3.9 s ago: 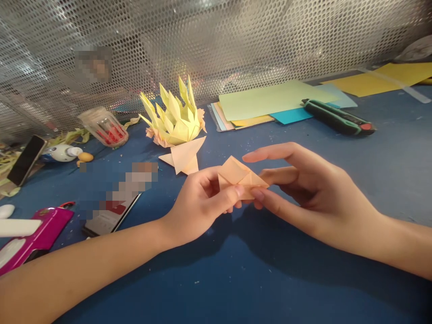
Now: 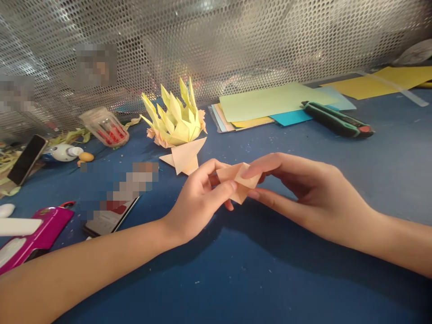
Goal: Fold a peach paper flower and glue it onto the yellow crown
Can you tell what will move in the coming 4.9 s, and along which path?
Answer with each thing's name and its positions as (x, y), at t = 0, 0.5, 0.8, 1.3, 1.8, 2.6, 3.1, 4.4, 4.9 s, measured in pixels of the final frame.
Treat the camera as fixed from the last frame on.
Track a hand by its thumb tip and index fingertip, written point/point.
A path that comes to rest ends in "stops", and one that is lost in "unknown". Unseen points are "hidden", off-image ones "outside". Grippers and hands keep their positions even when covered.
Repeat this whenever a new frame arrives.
left hand: (240, 180)/(235, 182) (240, 173)/(240, 159) (240, 173)/(248, 169) (248, 179)/(246, 169) (248, 181)/(250, 177) (250, 190)/(244, 198) (250, 184)/(246, 193) (247, 182)/(241, 157) (244, 181)/(231, 160)
right hand: (250, 197)/(244, 185) (247, 194)/(239, 173) (250, 185)/(241, 180) (249, 185)/(250, 181) (248, 184)/(253, 180) (241, 199)/(245, 200) (242, 198)/(252, 200) (249, 188)/(249, 181) (250, 183)/(250, 183)

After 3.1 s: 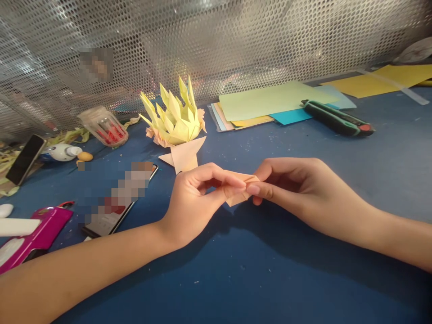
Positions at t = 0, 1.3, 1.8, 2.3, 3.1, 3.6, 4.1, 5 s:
small folded peach origami paper: (240, 187) (237, 175) (236, 178) (239, 182) (236, 190) (234, 185) (239, 182) (239, 185)
left hand: (250, 183)/(246, 192) (247, 181)/(240, 156) (244, 180)/(230, 159) (249, 188)/(238, 161) (243, 183)/(232, 159) (242, 174)/(233, 161) (252, 179)/(242, 163) (240, 171)/(226, 161)
right hand: (242, 197)/(251, 199) (249, 187)/(249, 180) (249, 182)/(250, 182) (247, 186)/(257, 182) (247, 188)/(257, 188) (245, 192)/(241, 195) (250, 185)/(249, 189) (268, 192)/(234, 191)

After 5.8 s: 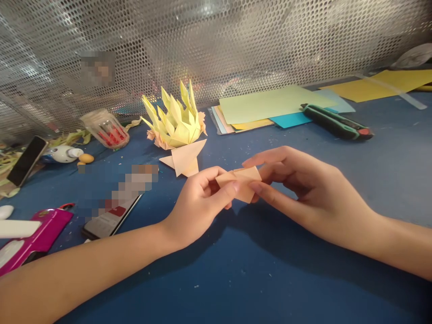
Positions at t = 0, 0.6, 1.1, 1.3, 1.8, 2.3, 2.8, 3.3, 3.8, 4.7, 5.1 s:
left hand: (246, 181)/(233, 198) (249, 186)/(235, 197) (246, 173)/(231, 195) (246, 172)/(240, 192) (255, 185)/(230, 197) (250, 177)/(236, 190) (253, 187)/(243, 186) (251, 180)/(241, 188) (255, 184)/(244, 194) (246, 180)/(238, 191) (242, 177)/(244, 171)
right hand: (254, 186)/(243, 169) (253, 184)/(253, 183) (254, 193)/(262, 191) (253, 197)/(262, 195) (250, 198)/(262, 191) (247, 194)/(256, 183) (244, 191)/(255, 180) (246, 180)/(247, 169) (248, 181)/(245, 170) (245, 185)/(230, 162) (247, 184)/(237, 158)

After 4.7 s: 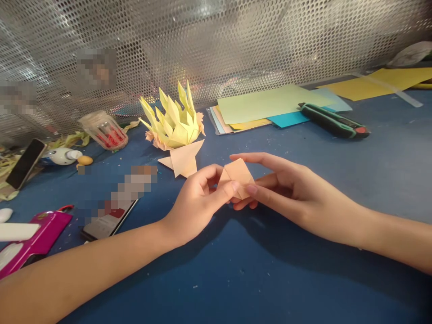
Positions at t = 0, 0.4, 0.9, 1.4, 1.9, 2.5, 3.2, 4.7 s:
small folded peach origami paper: (237, 179) (234, 179) (233, 187) (239, 188) (238, 191) (236, 188) stops
left hand: (244, 180)/(236, 191) (239, 177)/(242, 171) (237, 181)/(242, 169) (245, 183)/(242, 172) (247, 184)/(238, 164) (244, 182)/(239, 180) (245, 188)/(234, 181) (239, 177)/(236, 175)
right hand: (243, 185)/(228, 162) (245, 184)/(235, 158) (241, 186)/(237, 190) (245, 180)/(251, 185) (242, 187)/(250, 181) (241, 187)/(242, 178) (245, 185)/(240, 170) (245, 199)/(237, 200)

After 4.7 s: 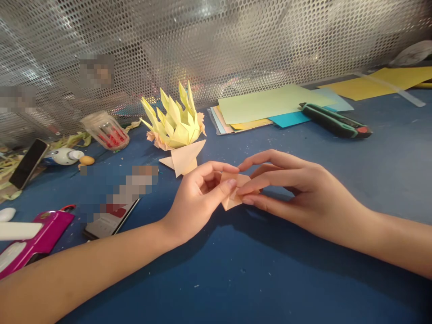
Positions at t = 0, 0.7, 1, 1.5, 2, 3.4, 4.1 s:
small folded peach origami paper: (235, 189) (241, 189) (240, 190) (242, 186) (240, 188) (240, 186) (230, 173)
left hand: (240, 177)/(237, 175) (248, 182)/(247, 169) (251, 187)/(251, 167) (251, 192)/(245, 161) (252, 195)/(252, 164) (243, 181)/(237, 162) (230, 176)/(209, 163)
right hand: (246, 199)/(238, 200) (248, 184)/(252, 192) (248, 192)/(248, 191) (243, 192)/(243, 182) (242, 191)/(242, 183) (239, 187)/(242, 189) (242, 186)/(232, 176)

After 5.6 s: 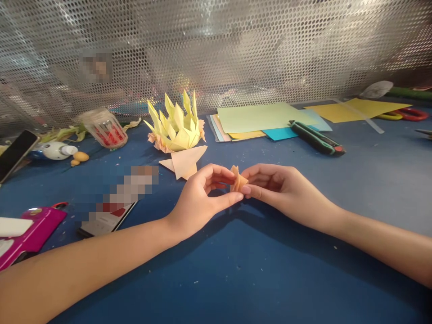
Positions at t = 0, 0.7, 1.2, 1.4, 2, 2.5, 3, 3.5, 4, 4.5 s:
small folded peach origami paper: (238, 180) (236, 181) (238, 184) (241, 188) (242, 186) (242, 184) (241, 187) (240, 188) (242, 184) (244, 191)
left hand: (246, 194)/(233, 181) (240, 187)/(228, 176) (242, 191)/(231, 178) (242, 193)/(234, 182) (242, 193)/(240, 174) (244, 189)/(232, 179) (242, 189)/(229, 176) (240, 186)/(234, 184) (242, 185)/(240, 181) (248, 191)/(239, 197)
right hand: (238, 197)/(238, 188) (239, 197)/(238, 188) (246, 199)/(242, 193) (247, 198)/(245, 196) (247, 190)/(245, 192) (245, 190)/(249, 175) (241, 193)/(243, 197) (240, 189)/(247, 188) (245, 187)/(239, 179) (243, 195)/(245, 203)

